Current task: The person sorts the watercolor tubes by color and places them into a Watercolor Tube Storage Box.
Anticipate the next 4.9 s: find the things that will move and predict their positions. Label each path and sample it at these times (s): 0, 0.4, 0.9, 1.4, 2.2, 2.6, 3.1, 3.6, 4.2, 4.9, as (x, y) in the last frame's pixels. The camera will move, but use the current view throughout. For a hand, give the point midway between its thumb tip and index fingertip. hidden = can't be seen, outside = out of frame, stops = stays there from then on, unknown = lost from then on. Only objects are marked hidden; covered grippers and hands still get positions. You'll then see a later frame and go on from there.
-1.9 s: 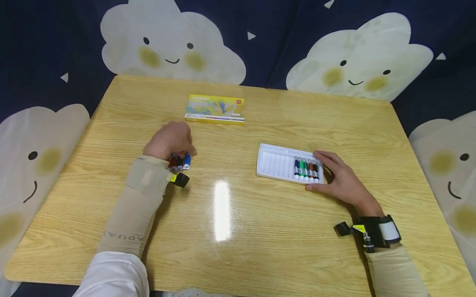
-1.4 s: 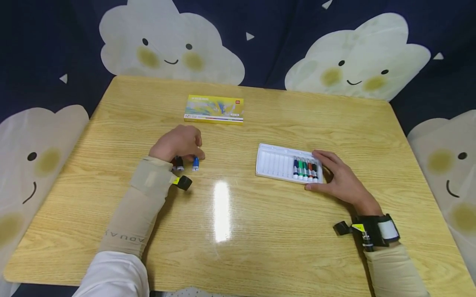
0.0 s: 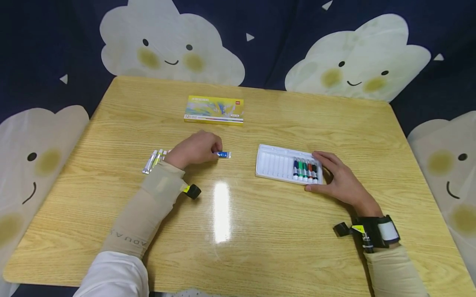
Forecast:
blue paint tube: (222, 154) (224, 156) (226, 149) (230, 142) (244, 139) (254, 139) (273, 140) (289, 147) (293, 154) (292, 169)
left hand: (219, 156) (220, 157) (229, 148) (235, 141) (249, 140) (258, 139) (278, 141) (295, 146) (299, 153) (298, 158)

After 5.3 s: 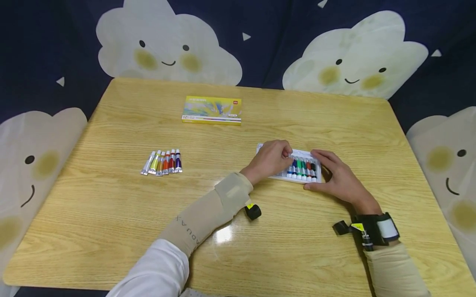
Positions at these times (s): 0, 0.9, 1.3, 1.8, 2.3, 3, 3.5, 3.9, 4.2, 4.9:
left hand: (293, 158) (294, 161) (293, 161) (288, 153) (268, 145) (229, 133) (204, 143) (193, 152) (187, 151) (188, 159)

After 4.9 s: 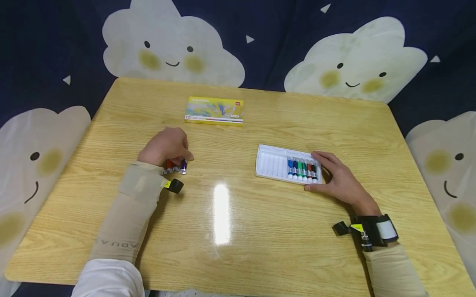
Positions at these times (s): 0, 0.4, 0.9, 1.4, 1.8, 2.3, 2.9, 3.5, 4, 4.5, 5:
purple paint tube: (184, 164) (191, 165) (203, 155) (211, 157) (215, 159) (224, 158) (224, 158) (228, 154) (234, 150) (248, 147) (264, 151)
left hand: (191, 158) (197, 159) (204, 151) (210, 154) (215, 158) (226, 157) (223, 159) (230, 154) (239, 147) (252, 146) (268, 150)

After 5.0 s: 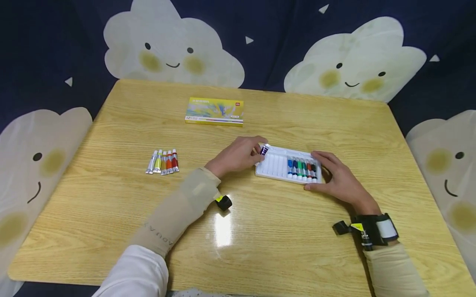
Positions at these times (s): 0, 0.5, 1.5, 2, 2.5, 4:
purple paint tube: (264, 151) (278, 155) (285, 159) (286, 161) (286, 163) (286, 165)
left hand: (267, 150) (282, 153) (290, 157) (291, 161) (289, 166) (288, 164)

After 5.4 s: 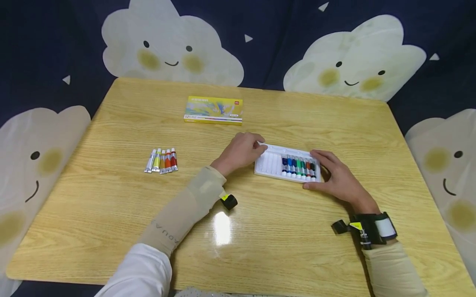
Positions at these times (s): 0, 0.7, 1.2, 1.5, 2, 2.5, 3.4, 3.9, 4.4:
red paint tube: (173, 160) (173, 160) (173, 160) (173, 160) (173, 160) (173, 162) (184, 162) (193, 149) (201, 153)
left hand: (267, 145) (239, 138) (211, 138) (199, 141) (183, 151) (182, 157) (192, 157) (196, 147) (202, 152)

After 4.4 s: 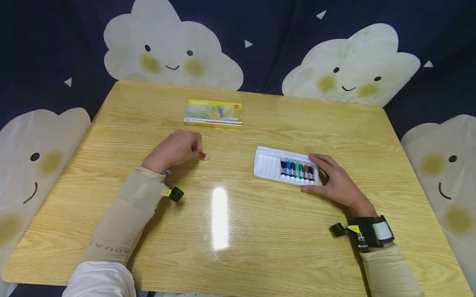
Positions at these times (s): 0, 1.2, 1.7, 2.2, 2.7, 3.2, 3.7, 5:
red paint tube: (201, 155) (221, 151) (236, 149) (252, 151) (268, 159) (274, 159) (277, 160) (279, 162)
left hand: (202, 154) (227, 150) (243, 149) (258, 151) (274, 158) (281, 158) (284, 158) (284, 160)

